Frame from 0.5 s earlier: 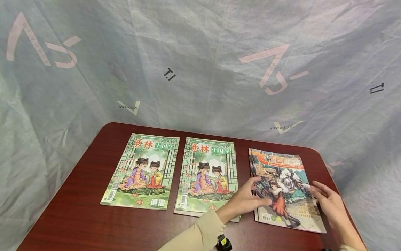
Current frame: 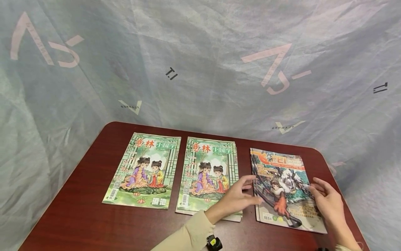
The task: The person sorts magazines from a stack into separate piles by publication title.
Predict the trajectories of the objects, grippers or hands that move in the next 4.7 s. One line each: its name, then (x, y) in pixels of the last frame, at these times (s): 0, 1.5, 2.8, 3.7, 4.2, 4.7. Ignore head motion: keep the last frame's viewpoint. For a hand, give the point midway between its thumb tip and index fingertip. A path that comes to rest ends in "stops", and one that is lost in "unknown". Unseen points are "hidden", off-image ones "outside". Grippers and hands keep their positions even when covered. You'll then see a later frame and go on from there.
left hand: (261, 189) (194, 153) (186, 164) (187, 166) stops
right hand: (314, 182) (259, 171) (238, 180) (238, 182) (241, 181) (242, 179)

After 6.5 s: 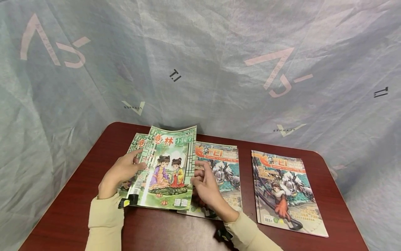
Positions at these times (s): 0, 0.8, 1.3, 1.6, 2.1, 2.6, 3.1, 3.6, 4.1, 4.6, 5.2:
green magazine with two girls on the cover: (166, 167) (155, 171) (155, 170) (154, 170) stops
left hand: (144, 157) (133, 157) (131, 158) (130, 157) (129, 156) (129, 157) (135, 153) (163, 151) (181, 154) (185, 159) (188, 168)
right hand: (193, 172) (179, 173) (181, 174) (181, 175) (179, 176) (178, 179) (180, 178) (198, 175) (216, 173) (229, 169) (238, 169)

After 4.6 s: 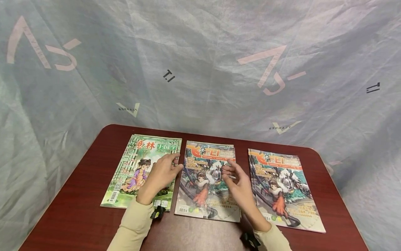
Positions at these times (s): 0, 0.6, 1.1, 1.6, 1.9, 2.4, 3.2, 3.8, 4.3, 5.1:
orange-titled illustrated magazine: (209, 179) (209, 179) (209, 179) (209, 179) (211, 180) (213, 181) (215, 179) (220, 177) (234, 178) (261, 182)
left hand: (181, 160) (184, 169) (184, 172) (185, 172) (187, 174) (189, 173) (190, 173) (194, 173) (208, 174) (233, 178)
right hand: (226, 168) (235, 168) (236, 173) (235, 174) (236, 173) (239, 173) (241, 170) (245, 169) (262, 170) (290, 175)

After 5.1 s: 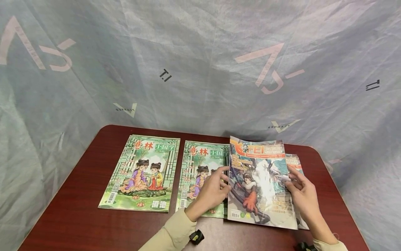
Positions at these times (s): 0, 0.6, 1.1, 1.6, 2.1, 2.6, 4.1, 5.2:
orange-titled illustrated magazine: (260, 181) (279, 183) (286, 187) stops
left hand: (232, 178) (251, 181) (258, 185) (261, 187) (262, 189) (262, 190) (233, 175) (187, 154)
right hand: (289, 174) (306, 175) (312, 179) (315, 178) (316, 179) (313, 180) (293, 178) (242, 176)

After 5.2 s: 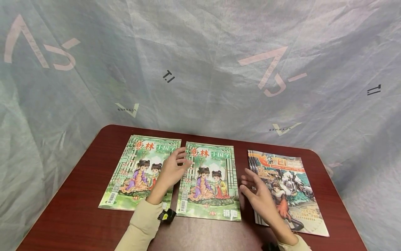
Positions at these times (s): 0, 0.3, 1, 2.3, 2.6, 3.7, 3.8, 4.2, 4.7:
green magazine with two girls on the cover: (209, 179) (209, 179) (209, 179) (211, 179) (211, 180) (183, 174) (179, 173) (162, 173) (154, 172)
left hand: (188, 156) (186, 157) (190, 162) (185, 167) (186, 167) (164, 156) (160, 156) (144, 155) (133, 153)
right hand: (243, 178) (240, 179) (239, 181) (237, 183) (238, 182) (210, 176) (207, 176) (189, 175) (178, 172)

